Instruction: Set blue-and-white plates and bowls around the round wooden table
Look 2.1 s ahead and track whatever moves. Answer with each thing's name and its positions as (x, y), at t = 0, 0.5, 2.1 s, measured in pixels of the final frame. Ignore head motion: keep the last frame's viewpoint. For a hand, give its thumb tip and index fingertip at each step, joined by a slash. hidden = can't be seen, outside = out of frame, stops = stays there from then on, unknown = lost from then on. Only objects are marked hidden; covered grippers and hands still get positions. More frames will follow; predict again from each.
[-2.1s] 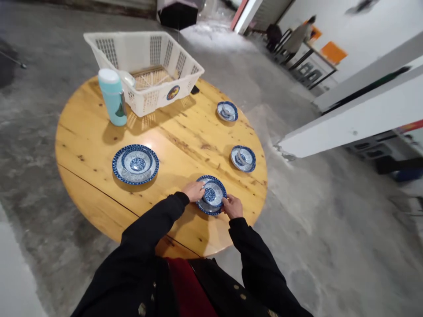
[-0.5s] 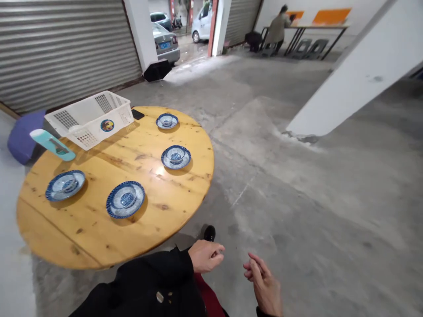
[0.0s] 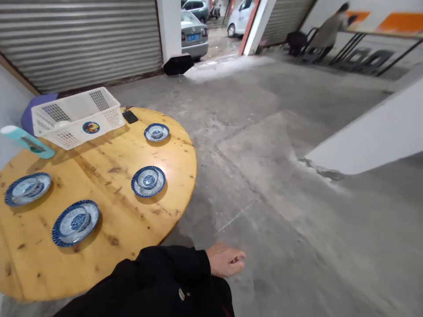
left hand: (244, 267)/(250, 263) (259, 190)/(259, 189) (187, 99)/(186, 101)

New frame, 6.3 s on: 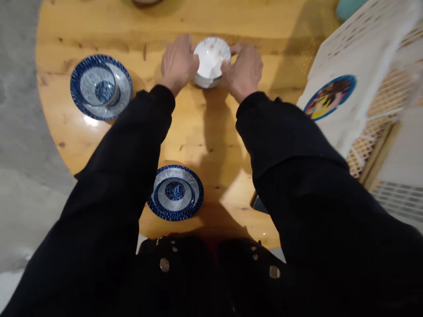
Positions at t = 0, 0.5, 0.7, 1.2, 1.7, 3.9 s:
small white dish: (211, 57) (213, 63) (218, 56) (234, 148) (231, 225) (221, 205)

